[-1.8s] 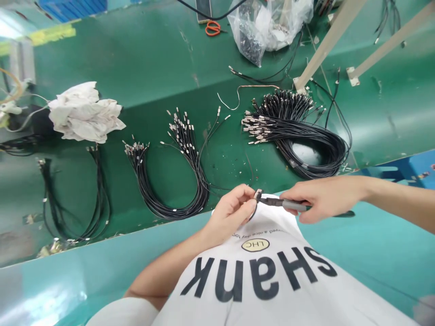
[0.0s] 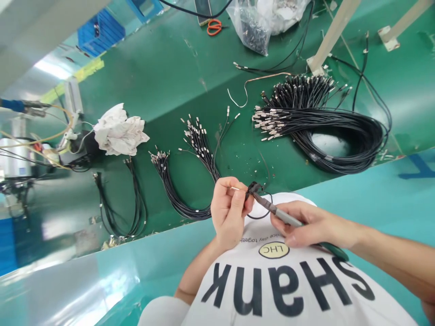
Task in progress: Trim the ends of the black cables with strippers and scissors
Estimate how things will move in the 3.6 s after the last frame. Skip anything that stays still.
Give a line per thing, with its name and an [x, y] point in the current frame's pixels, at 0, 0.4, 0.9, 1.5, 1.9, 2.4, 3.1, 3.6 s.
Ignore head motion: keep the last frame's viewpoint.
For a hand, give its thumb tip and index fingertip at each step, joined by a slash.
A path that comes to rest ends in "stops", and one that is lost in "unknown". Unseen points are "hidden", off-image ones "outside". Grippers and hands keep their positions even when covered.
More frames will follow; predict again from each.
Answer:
green-handled cutting pliers: [283, 216] [283, 215] [272, 203] [271, 206] [273, 208] [276, 204] [273, 199] [272, 198]
black cable with connectors: [262, 214] [258, 213] [252, 216] [252, 220] [253, 214] [246, 207] [251, 222] [254, 219]
left hand: [241, 189]/[240, 190] [238, 190]/[237, 190] [237, 186]/[233, 186] [238, 187]/[239, 182] [240, 184]/[241, 183] [238, 175]/[238, 176] [239, 179]/[238, 180] [243, 175]/[242, 176]
right hand: [288, 252]/[290, 233] [282, 247]/[288, 231] [276, 224]/[278, 215] [273, 222]/[280, 218] [267, 228]/[272, 221] [272, 223]/[271, 215] [275, 219]/[280, 211] [273, 213]/[282, 210]

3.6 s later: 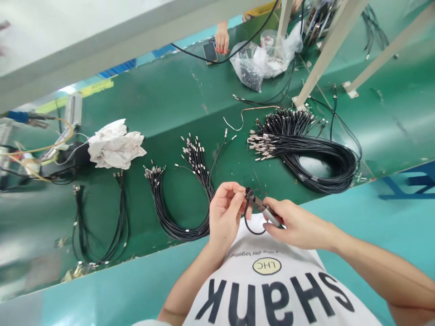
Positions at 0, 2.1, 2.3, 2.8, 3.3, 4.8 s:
green-handled cutting pliers: [267, 213] hidden [311, 219] [267, 208] [262, 203] [278, 208]
black cable with connectors: [252, 230] hidden hidden [248, 220] [242, 211] [250, 214]

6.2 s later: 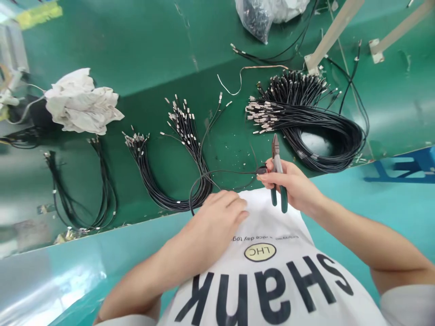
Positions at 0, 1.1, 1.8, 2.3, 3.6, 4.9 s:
green-handled cutting pliers: [278, 172] [273, 176] [278, 182] [279, 189] [280, 193] [280, 193]
black cable with connectors: [207, 174] [184, 175] [183, 198] [185, 199] [188, 202] [188, 193]
left hand: [240, 205]/[245, 200] [254, 187]/[251, 186] [243, 183]/[249, 182] [244, 184]/[248, 182] stops
right hand: [260, 177]/[271, 171] [257, 188]/[266, 179] [288, 189]/[286, 185] [291, 191]/[290, 191] [296, 195]/[291, 198] [297, 194]/[295, 198]

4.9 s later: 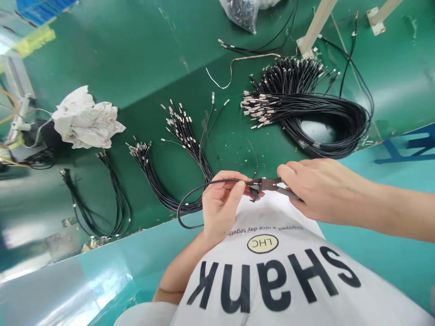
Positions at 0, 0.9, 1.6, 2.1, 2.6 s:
green-handled cutting pliers: [280, 187] [279, 185] [260, 155] [263, 152] [263, 152]
black cable with connectors: [187, 196] [189, 195] [200, 200] [187, 202] [208, 196]
left hand: [244, 183]/[246, 181] [244, 182]/[247, 181] [235, 197]/[231, 191] [211, 200]/[217, 198] [233, 193]/[235, 193]
right hand: [297, 185]/[295, 190] [298, 186]/[295, 189] [258, 153]/[263, 148] [194, 103]/[201, 99] [224, 164]/[203, 176]

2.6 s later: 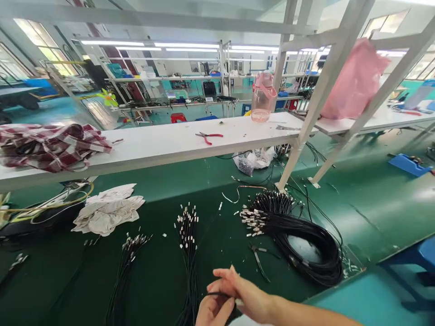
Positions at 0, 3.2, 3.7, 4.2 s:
right hand: [233, 262]/[213, 274] outside outside unknown

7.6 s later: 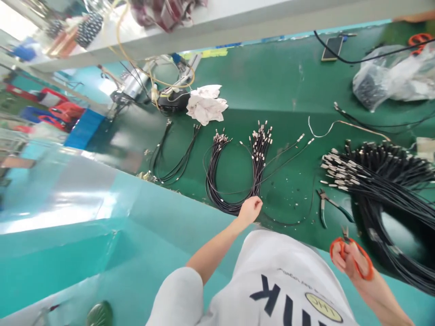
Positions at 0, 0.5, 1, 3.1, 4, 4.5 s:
black cable with connectors: [238, 201] [232, 198] [237, 199] [224, 203] [218, 197] hidden
red-orange-handled scissors: hidden [361, 253] [374, 261] hidden hidden [363, 210]
left hand: [265, 204]/[263, 203] [255, 193]/[251, 182] [257, 195]/[257, 196] [222, 190]/[217, 188] [219, 162]/[217, 159] [282, 230]/[291, 231]

